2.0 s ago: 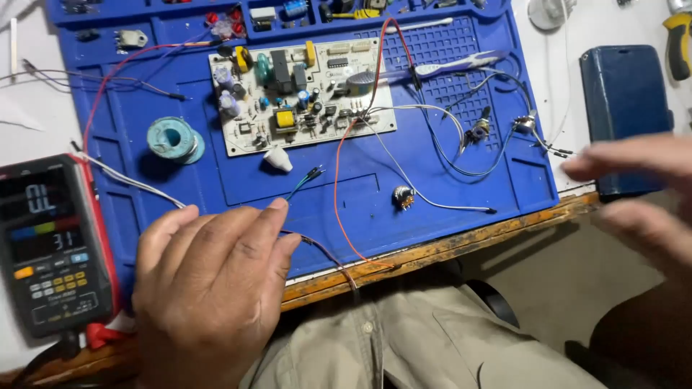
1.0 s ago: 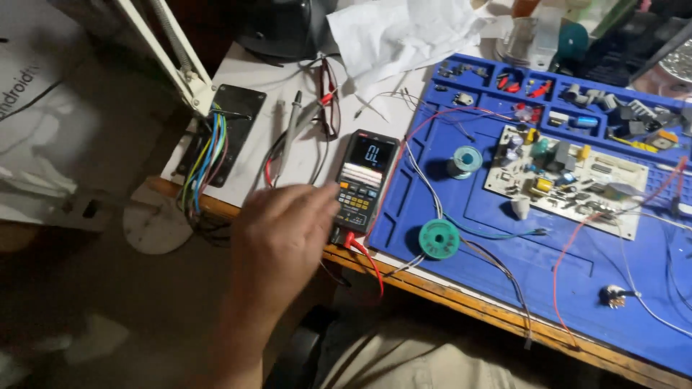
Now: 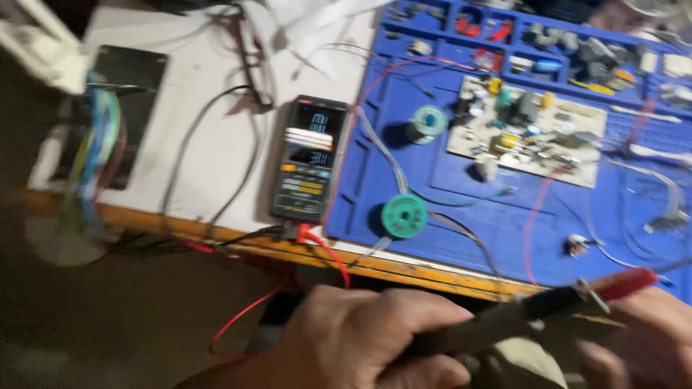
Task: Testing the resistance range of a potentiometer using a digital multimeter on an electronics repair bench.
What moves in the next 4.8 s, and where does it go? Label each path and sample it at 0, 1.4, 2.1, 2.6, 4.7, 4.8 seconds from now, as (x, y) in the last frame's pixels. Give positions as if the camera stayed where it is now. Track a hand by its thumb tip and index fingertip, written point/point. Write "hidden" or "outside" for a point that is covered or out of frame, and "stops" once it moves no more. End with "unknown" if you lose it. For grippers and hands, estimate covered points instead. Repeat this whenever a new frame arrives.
grey multimeter probe with red tip and lead: (541, 311) outside outside outside hidden (610, 285)
grey multimeter probe with black tip and lead: (503, 322) (580, 283) (598, 276) (595, 283) (582, 303) (584, 305)
left hand: (456, 375)/(466, 309) (562, 306)/(566, 266) (592, 283)/(588, 255) (594, 279)/(589, 256) (591, 285)/(580, 264) (592, 285)/(578, 267)
right hand: (584, 324)/(540, 335) (663, 333)/(623, 294) (670, 312)/(635, 290) (667, 325)/(627, 288) unknown

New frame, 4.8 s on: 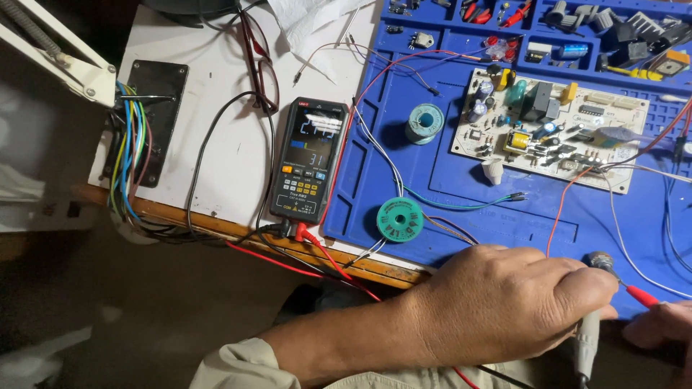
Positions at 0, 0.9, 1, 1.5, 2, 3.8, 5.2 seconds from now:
grey multimeter probe with red tip and lead: (663, 308) outside outside outside outside (652, 293) outside
grey multimeter probe with black tip and lead: (588, 336) (553, 335) (554, 335) (553, 334) (548, 339) (590, 324) (539, 317)
left hand: (608, 313)/(589, 291) (607, 311)/(605, 287) (607, 311)/(606, 289) (606, 315)/(605, 289) (605, 321)/(612, 285) (610, 301)/(593, 286) (600, 313)/(611, 268)
right hand: (642, 318)/(629, 339) outside/(669, 317) outside/(671, 316) outside/(669, 318) outside/(666, 316) (647, 296)/(646, 300) outside/(660, 314)

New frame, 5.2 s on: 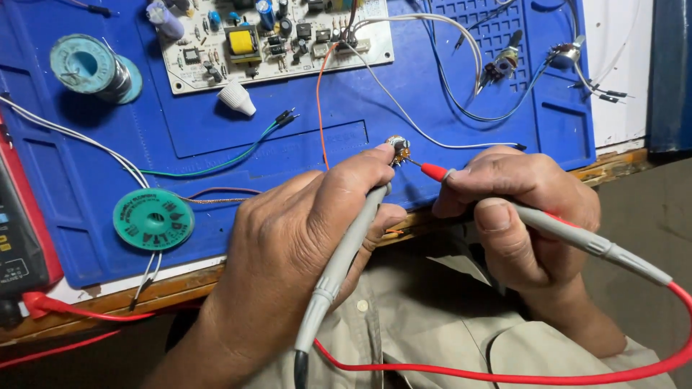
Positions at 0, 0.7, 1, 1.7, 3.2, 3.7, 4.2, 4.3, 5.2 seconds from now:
grey multimeter probe with red tip and lead: (549, 225) (553, 224) (555, 220) (560, 199) hidden hidden (502, 136) stops
grey multimeter probe with black tip and lead: (343, 254) (343, 252) (345, 250) (363, 258) (406, 233) (406, 235) (408, 236) (409, 237) (415, 239)
small metal potentiometer without wires: (398, 149) (398, 148) (398, 146) (399, 148) (375, 154) (375, 153) (376, 153) (377, 153) hidden
left hand: (402, 213)/(390, 158) (400, 208)/(387, 169) (397, 204)/(387, 166) (404, 209)/(390, 177) (387, 203)/(379, 193) (387, 203)/(381, 194) (388, 203)/(383, 195) (389, 202)/(383, 197) (392, 194)/(396, 193)
right hand: (491, 204)/(461, 178) (492, 201)/(463, 176) (493, 197)/(464, 173) (462, 167)/(445, 158) unknown

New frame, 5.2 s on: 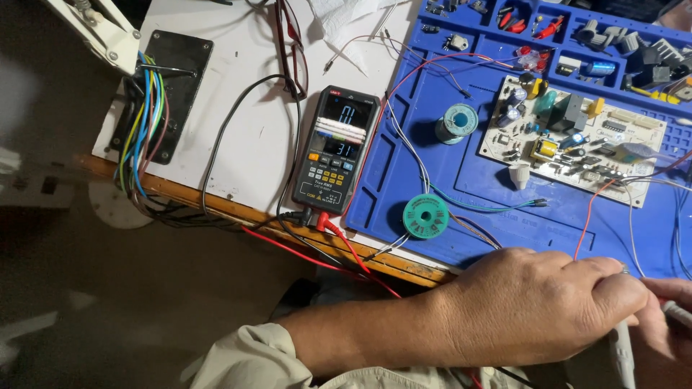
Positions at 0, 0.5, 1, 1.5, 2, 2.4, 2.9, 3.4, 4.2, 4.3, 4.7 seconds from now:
grey multimeter probe with red tip and lead: (678, 313) (679, 315) (680, 315) (681, 315) outside outside outside outside (690, 337) stops
grey multimeter probe with black tip and lead: (621, 344) (619, 345) (619, 345) (620, 344) (582, 328) (583, 328) (579, 331) (616, 332) (621, 344) stops
small metal potentiometer without wires: hidden hidden hidden hidden (635, 271) (634, 273) (629, 273) (638, 293) (627, 271) stops
left hand: (608, 299)/(623, 301) (605, 299)/(621, 298) (604, 294)/(616, 296) (605, 298)/(617, 298) (619, 312)/(618, 287) (625, 311)/(624, 287) (625, 314)/(622, 288) (634, 315)/(609, 294) (627, 305)/(617, 301) (630, 306)/(617, 301) (638, 309)/(616, 300)
right hand: (633, 285)/(637, 287) (639, 291)/(637, 288) (639, 290)/(636, 288) (640, 291)/(636, 288) (680, 310)/(646, 288) (645, 309)/(650, 306) (639, 308)/(645, 304) (642, 313)/(643, 294) (643, 303)/(654, 286) (641, 302)/(652, 285) (640, 300)/(646, 291)

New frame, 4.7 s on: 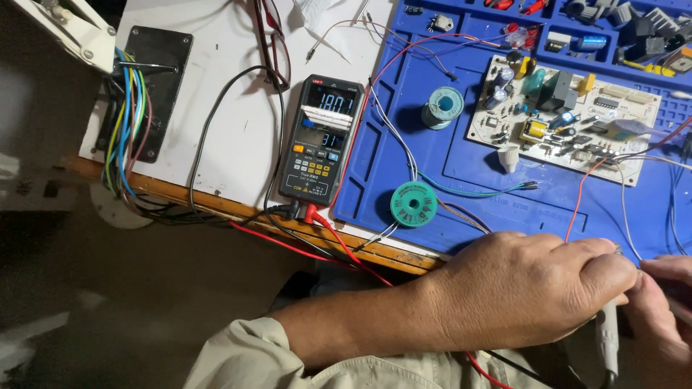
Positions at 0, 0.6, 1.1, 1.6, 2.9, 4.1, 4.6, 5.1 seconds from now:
left hand: (623, 287)/(601, 279) (592, 280)/(598, 282) stops

